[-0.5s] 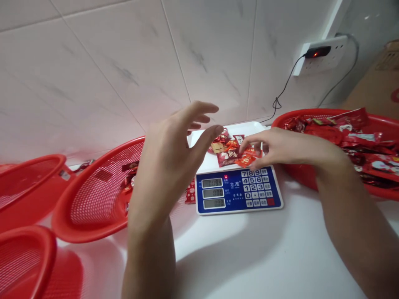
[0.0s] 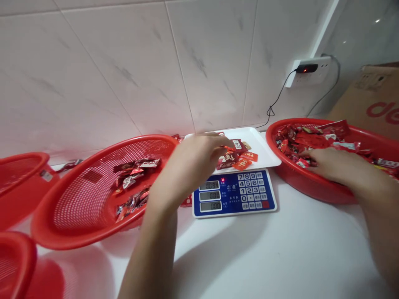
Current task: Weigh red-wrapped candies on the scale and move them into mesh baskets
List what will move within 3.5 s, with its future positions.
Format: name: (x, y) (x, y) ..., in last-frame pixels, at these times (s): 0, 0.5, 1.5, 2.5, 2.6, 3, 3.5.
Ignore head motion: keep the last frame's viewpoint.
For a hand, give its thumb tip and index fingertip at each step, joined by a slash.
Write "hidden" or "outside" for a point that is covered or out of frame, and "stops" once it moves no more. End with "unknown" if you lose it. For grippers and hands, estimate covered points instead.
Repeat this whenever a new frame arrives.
bunch of red and orange wrapped candies: (236, 154) (236, 154) (236, 154) (228, 147) stops
left hand: (229, 149)/(238, 148) (248, 163)/(247, 166) (230, 129)/(228, 124) (244, 161)/(217, 126) (243, 161)/(220, 125) (236, 161)/(231, 139) (239, 157)/(232, 141)

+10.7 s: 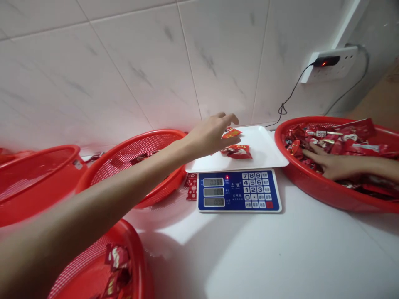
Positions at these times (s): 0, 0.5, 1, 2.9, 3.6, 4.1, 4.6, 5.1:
bunch of red-wrapped candies: hidden (332, 132) (230, 128) (235, 151) (237, 141) (237, 147) (234, 144) (233, 137)
left hand: (236, 138)/(236, 125) (234, 130)/(232, 129) (234, 120)/(229, 116) (276, 157)/(266, 101) (246, 164)/(242, 131) (248, 163)/(239, 130) (239, 153)/(240, 134) (232, 147)/(236, 132)
right hand: (314, 171)/(298, 145) (329, 139)/(323, 131) (225, 115)/(236, 111) unknown

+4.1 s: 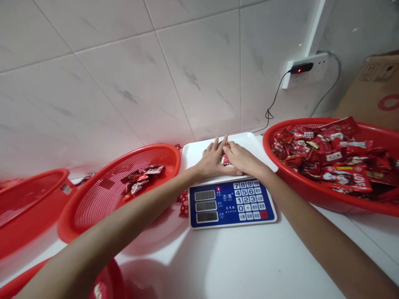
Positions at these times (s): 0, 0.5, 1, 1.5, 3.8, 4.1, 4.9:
bunch of red-wrapped candies: (226, 158) (222, 155) (219, 150) (207, 150) hidden hidden hidden
bunch of red-wrapped candies: hidden hidden hidden hidden (327, 159) (307, 121) (217, 161)
left hand: (239, 173)/(229, 139) (230, 164)/(229, 144) (222, 159)/(224, 143) (219, 160)/(212, 145) (156, 181)/(154, 149) (184, 143)/(186, 124) (190, 132)/(192, 124)
right hand: (225, 146)/(222, 147) (217, 137)/(227, 128) (220, 133)/(219, 129) (249, 167)/(239, 158) (329, 169)/(307, 155) (303, 136)/(287, 125) (279, 144)/(272, 126)

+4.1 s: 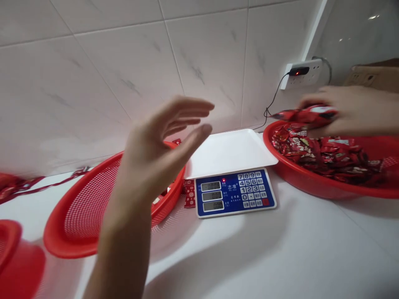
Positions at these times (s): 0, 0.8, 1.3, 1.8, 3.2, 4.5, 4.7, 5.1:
bunch of red-wrapped candies: (309, 115) (225, 152) stops
small handful of red-wrapped candies: hidden hidden hidden (316, 121) (247, 129) hidden hidden hidden
left hand: (210, 127)/(212, 111) (203, 122)/(203, 115) (215, 125)/(217, 122) (212, 123)/(212, 120) (222, 123)/(225, 121) (212, 126)/(212, 121) (218, 130)/(210, 118) (228, 170)/(222, 128)
right hand: (301, 130)/(288, 121) (279, 138)/(272, 122) unknown

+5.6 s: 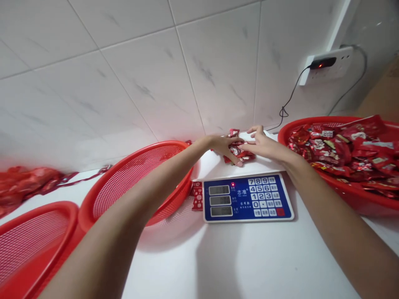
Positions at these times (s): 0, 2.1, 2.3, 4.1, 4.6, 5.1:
bunch of red-wrapped candies: (237, 150) (173, 172) (157, 168) (152, 174) stops
left hand: (236, 169)/(242, 139) (169, 177)/(178, 169) (158, 175)/(161, 166) (171, 145)/(170, 150) (182, 134)/(181, 127) (230, 141)/(230, 137)
right hand: (236, 147)/(244, 132) (234, 170)/(230, 155) (236, 170)/(229, 155) (276, 146)/(263, 139) (323, 175)/(311, 158) (340, 141)/(337, 145)

